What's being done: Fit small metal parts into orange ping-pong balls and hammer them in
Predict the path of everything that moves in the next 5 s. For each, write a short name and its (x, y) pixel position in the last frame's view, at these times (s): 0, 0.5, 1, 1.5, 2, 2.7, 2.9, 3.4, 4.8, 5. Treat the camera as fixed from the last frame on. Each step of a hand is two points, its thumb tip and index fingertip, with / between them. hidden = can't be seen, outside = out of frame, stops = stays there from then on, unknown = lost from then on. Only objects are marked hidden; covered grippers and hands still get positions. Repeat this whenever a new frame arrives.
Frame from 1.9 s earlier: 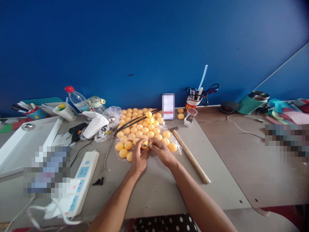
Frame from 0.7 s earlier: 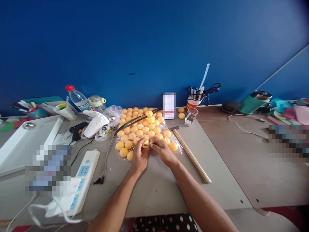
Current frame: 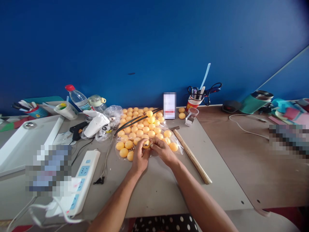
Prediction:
wooden-handled hammer: (191, 155) (191, 155) (191, 155) (191, 155) (191, 155) (192, 154) (190, 151) (185, 143) (170, 157) (172, 158)
right hand: (150, 145)/(153, 147) (151, 146)/(152, 149) (150, 146)/(152, 148) (150, 145)/(154, 146) (151, 144)/(155, 146) (178, 135)/(179, 132) (179, 139)/(179, 134) (175, 133)/(172, 135) (156, 146)/(158, 151) (156, 145)/(158, 151)

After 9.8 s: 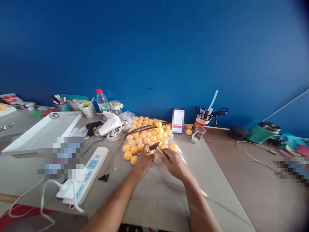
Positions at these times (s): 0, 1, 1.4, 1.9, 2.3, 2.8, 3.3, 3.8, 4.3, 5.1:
wooden-handled hammer: (175, 166) (174, 167) (177, 164) (181, 162) (188, 163) (191, 165) (192, 166) (195, 170) stops
left hand: (157, 155)/(154, 148) (156, 155)/(153, 148) (151, 146)/(151, 148) (151, 146)/(150, 148) (148, 145)/(150, 148) (144, 141)/(148, 147) (146, 142)/(150, 147) (144, 141)/(148, 145) (142, 142)/(146, 145) (148, 144)/(152, 149)
right hand: (162, 154)/(162, 159) (160, 155)/(160, 160) (166, 151)/(165, 154) (170, 148)/(168, 149) (180, 146)/(179, 146) (184, 149)/(183, 149) (183, 151)/(182, 151) (163, 155)/(157, 154) (158, 157)/(153, 157) (159, 157)/(157, 159)

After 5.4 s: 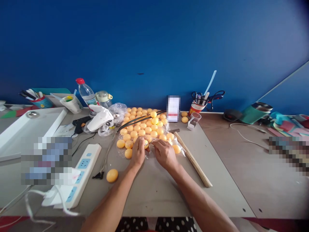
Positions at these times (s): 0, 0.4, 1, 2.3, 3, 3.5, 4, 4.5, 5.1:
orange ping-pong ball with black logo: (145, 144) (146, 145) hidden (142, 142) (146, 143) (146, 144) (150, 144) (152, 143) (154, 144)
orange ping-pong ball: (112, 175) (112, 175) (121, 140) (141, 125) stops
right hand: (155, 146)/(151, 147) (109, 176)/(106, 171) (126, 142)/(121, 137) (155, 147)/(153, 147) (156, 150)/(152, 149) (161, 148)/(155, 148) (161, 144)/(160, 142) (162, 143)/(160, 142) (161, 145)/(161, 144)

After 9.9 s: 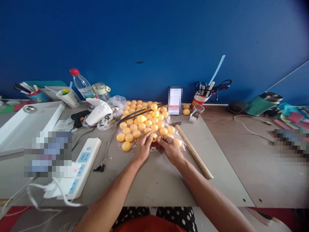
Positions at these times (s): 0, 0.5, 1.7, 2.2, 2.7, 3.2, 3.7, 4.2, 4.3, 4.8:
wooden-handled hammer: (193, 150) (193, 150) (193, 150) (193, 150) (193, 150) (193, 150) (193, 150) (193, 150) (193, 147) (192, 140)
right hand: (157, 139)/(158, 143) (157, 139)/(159, 143) (156, 140)/(158, 144) (156, 140)/(157, 143) (155, 139)/(158, 141) (156, 138)/(159, 140) (163, 136)/(164, 135) (183, 134)/(182, 130) (184, 136)/(182, 133) (187, 129)/(183, 129)

